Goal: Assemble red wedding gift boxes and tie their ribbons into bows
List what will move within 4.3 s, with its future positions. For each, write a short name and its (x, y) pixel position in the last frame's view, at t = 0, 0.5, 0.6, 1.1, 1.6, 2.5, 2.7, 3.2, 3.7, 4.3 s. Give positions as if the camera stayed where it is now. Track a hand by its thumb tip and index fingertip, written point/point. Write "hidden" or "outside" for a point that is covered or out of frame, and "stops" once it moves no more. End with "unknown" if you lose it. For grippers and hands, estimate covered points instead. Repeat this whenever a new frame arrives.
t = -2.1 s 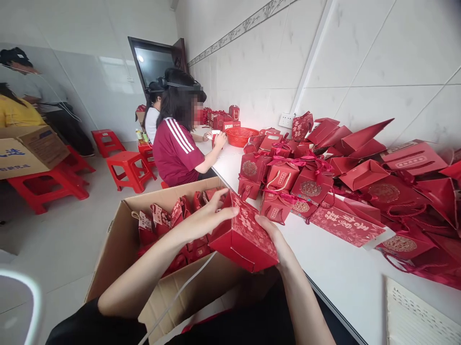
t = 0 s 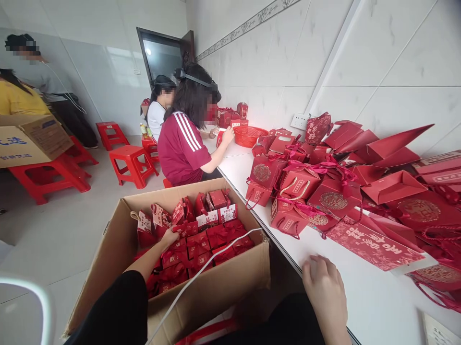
right hand: (309, 262)/(308, 257) (310, 265)/(306, 259) (327, 284)/(318, 277) outside outside outside outside outside outside outside

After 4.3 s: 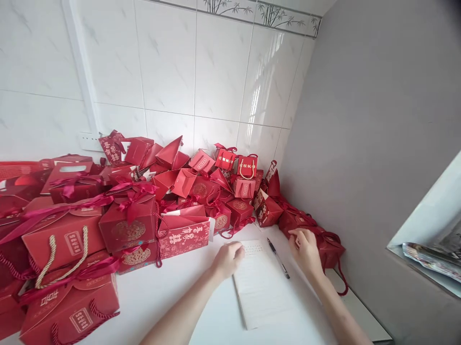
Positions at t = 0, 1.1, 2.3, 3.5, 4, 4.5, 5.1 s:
small red gift box with ribbon and cord handles: (293, 222) (291, 235) (234, 230) (234, 235) stops
left hand: (243, 248)/(241, 259) (238, 246)/(235, 253) (235, 238)/(231, 221) (230, 246)/(226, 221) (227, 244)/(227, 221) (223, 247)/(227, 225) (226, 240)/(218, 245)
right hand: (292, 236)/(288, 235) (290, 246)/(301, 226) unknown

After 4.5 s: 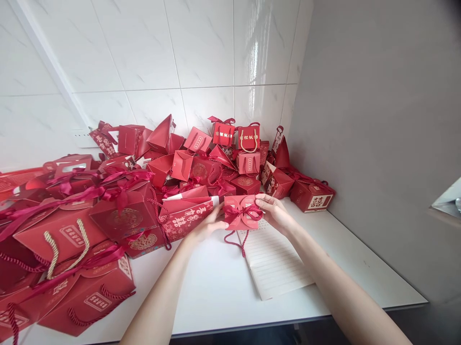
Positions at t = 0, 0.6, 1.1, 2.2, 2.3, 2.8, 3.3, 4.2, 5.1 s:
small red gift box with ribbon and cord handles: (241, 212) (240, 212) (241, 212) (239, 211) (238, 212) (236, 217) (236, 224) (239, 221) (241, 220)
left hand: (228, 225)/(231, 204) (230, 219)/(223, 225) (229, 220)/(221, 226) (224, 216)/(215, 219) (226, 214)/(220, 214) (232, 211)/(232, 213) (230, 210)/(227, 219) (233, 214)/(234, 219) (233, 217)/(235, 220)
right hand: (254, 201)/(256, 199) (255, 200)/(257, 199) (256, 200)/(257, 198) (255, 199)/(259, 199) (253, 201)/(258, 200) (247, 210)/(251, 211) (249, 222)/(249, 220) (257, 241)/(258, 241) (262, 245)/(263, 245)

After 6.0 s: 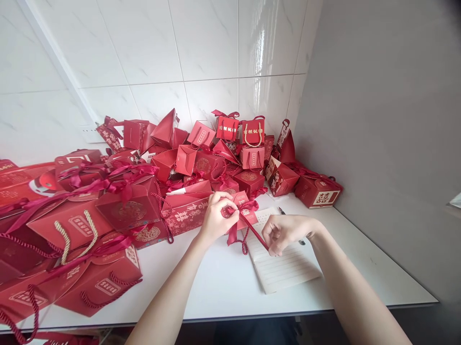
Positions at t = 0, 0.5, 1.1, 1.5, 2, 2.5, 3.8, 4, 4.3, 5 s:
small red gift box with ribbon and cord handles: (242, 212) (241, 221) (239, 237) (214, 250) (202, 299) (208, 283) (222, 280) (222, 280) (222, 278) (213, 281)
left hand: (234, 210)/(236, 212) (231, 211)/(234, 213) (213, 205)/(212, 213) (161, 173)/(159, 180) (130, 184)/(146, 184) (199, 241)/(196, 247) (207, 251)/(207, 255) (215, 254)/(212, 255) (210, 240)/(207, 247) (146, 194)/(152, 205)
right hand: (274, 263)/(274, 256) (332, 219)/(307, 221) (264, 142)/(280, 150) (284, 135)/(296, 137) (269, 151)/(273, 157) (220, 214)/(222, 222) (225, 247)/(223, 250) (225, 249)/(223, 250) (225, 252)/(224, 251) (221, 262)/(219, 260)

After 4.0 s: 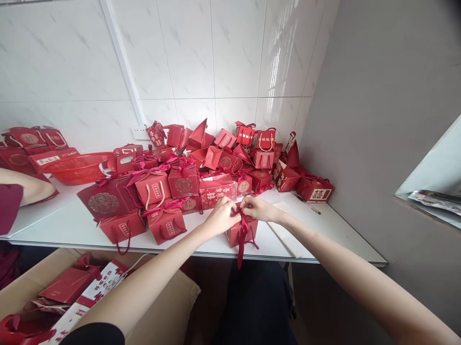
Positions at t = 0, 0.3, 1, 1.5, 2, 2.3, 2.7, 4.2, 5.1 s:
left hand: (237, 215)/(235, 214) (234, 206)/(233, 209) (200, 171)/(202, 178) (205, 159)/(207, 165) (208, 152)/(211, 155) (205, 140)/(209, 148) unknown
right hand: (244, 211)/(243, 212) (244, 214)/(243, 212) (241, 219)/(241, 216) (243, 205)/(249, 203) (253, 169)/(252, 173) (251, 164)/(253, 169) (243, 214)/(251, 215) (262, 160)/(262, 160) (240, 157)/(241, 162)

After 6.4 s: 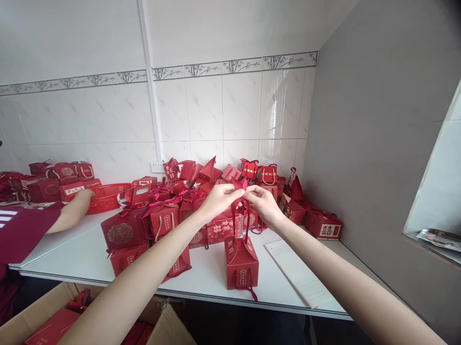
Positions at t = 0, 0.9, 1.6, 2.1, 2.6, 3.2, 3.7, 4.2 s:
left hand: (244, 191)/(240, 199) (240, 185)/(241, 192) (250, 196)/(246, 203) (245, 197)/(247, 201) (243, 193)/(244, 197) (245, 190)/(244, 197) (244, 191)/(242, 198) (229, 199)/(227, 203)
right hand: (239, 191)/(245, 193) (241, 205)/(240, 207) (246, 201)/(243, 197) (244, 200)/(243, 196) (243, 192)/(247, 188) (242, 184)/(248, 186) (246, 180)/(253, 185) (259, 192)/(267, 197)

